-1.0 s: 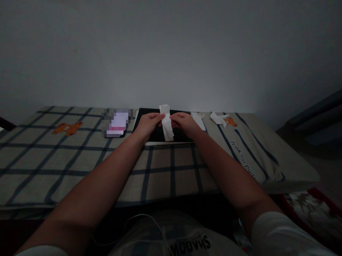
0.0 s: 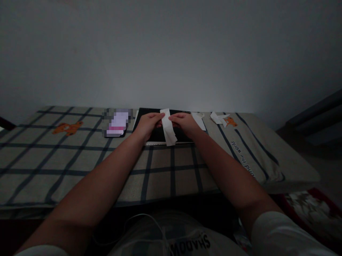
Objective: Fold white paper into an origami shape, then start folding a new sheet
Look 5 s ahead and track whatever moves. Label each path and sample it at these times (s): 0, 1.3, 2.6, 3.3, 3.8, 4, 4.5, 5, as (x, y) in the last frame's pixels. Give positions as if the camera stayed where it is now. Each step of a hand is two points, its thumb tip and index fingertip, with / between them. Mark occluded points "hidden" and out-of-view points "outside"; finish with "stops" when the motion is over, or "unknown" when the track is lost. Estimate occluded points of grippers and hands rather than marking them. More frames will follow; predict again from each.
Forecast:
folded white paper sheet: (168, 127) (170, 123) (167, 117) stops

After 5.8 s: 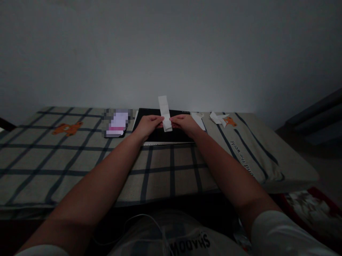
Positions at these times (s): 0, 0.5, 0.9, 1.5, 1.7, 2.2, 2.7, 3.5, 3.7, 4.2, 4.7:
folded white paper sheet: (165, 114) (167, 114) (164, 112) (165, 112) (165, 112) (165, 112) (167, 110) (165, 109) (168, 107) (169, 107) (168, 113)

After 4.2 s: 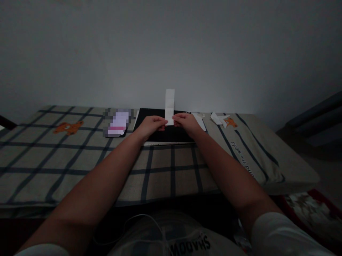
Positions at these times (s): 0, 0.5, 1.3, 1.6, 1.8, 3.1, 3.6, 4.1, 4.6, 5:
folded white paper sheet: (169, 107) (169, 113) (168, 120) (168, 122) (168, 125) (169, 131) (169, 129) (169, 124) (168, 119) (167, 116)

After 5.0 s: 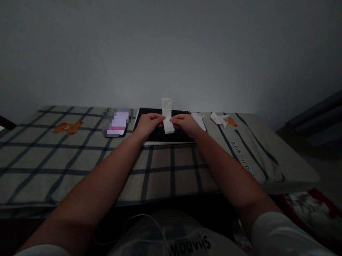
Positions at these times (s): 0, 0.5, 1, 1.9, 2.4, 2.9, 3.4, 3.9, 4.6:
folded white paper sheet: (167, 116) (168, 110) (167, 109) (171, 106) (168, 112) (165, 114) (167, 116) stops
left hand: (166, 117)/(165, 118) (167, 117)/(164, 119) (168, 118)/(165, 120) (171, 125)/(168, 123) (169, 117)/(166, 112) (168, 116)/(167, 113) (169, 119)/(165, 116) (165, 117)/(162, 116) (161, 113)/(161, 111)
right hand: (169, 120)/(170, 121) (170, 120)/(170, 120) (169, 120)/(170, 120) (172, 118)/(172, 118) (171, 119)/(175, 121) (169, 116)/(168, 115) (170, 116)/(173, 118) (170, 115)/(173, 117) (173, 114)/(174, 114)

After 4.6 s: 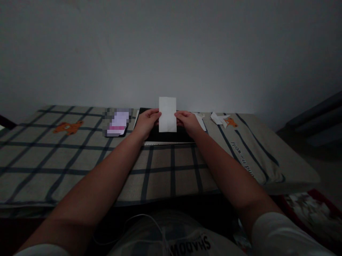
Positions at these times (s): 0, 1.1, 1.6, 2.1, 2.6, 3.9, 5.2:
folded white paper sheet: (168, 114) (167, 115) (168, 120) (167, 126) (166, 120) (167, 119) (163, 120)
left hand: (161, 113)/(161, 111) (164, 115)/(161, 110) (164, 115)/(162, 115) (167, 117)/(166, 118) (165, 115)/(160, 122) (165, 115)/(165, 113) (161, 115)/(161, 115)
right hand: (173, 114)/(174, 114) (173, 116)/(172, 108) (173, 114)/(173, 116) (169, 118)/(170, 120) (169, 117)/(171, 119) (173, 120)/(173, 120) (167, 126)/(165, 117)

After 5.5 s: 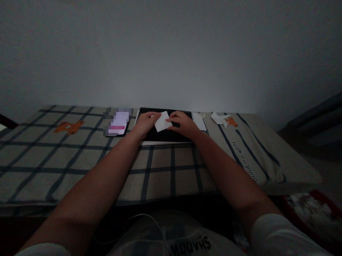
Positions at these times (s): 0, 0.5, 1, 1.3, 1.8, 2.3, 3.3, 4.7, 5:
folded white paper sheet: (163, 122) (163, 119) (164, 124) (166, 124) (166, 124) (167, 125) stops
left hand: (162, 114)/(161, 116) (163, 120)/(164, 118) (164, 123)/(166, 117) (168, 122)/(169, 116) (166, 121)/(167, 116) (166, 122)/(168, 118) (166, 119)/(168, 119) stops
right hand: (168, 129)/(165, 122) (171, 123)/(167, 120) (169, 123)/(168, 124) (172, 119)/(169, 120) (173, 119)/(171, 120) (173, 118)/(171, 118) (171, 120)/(169, 122) (172, 118)/(171, 118) (172, 118)/(172, 119)

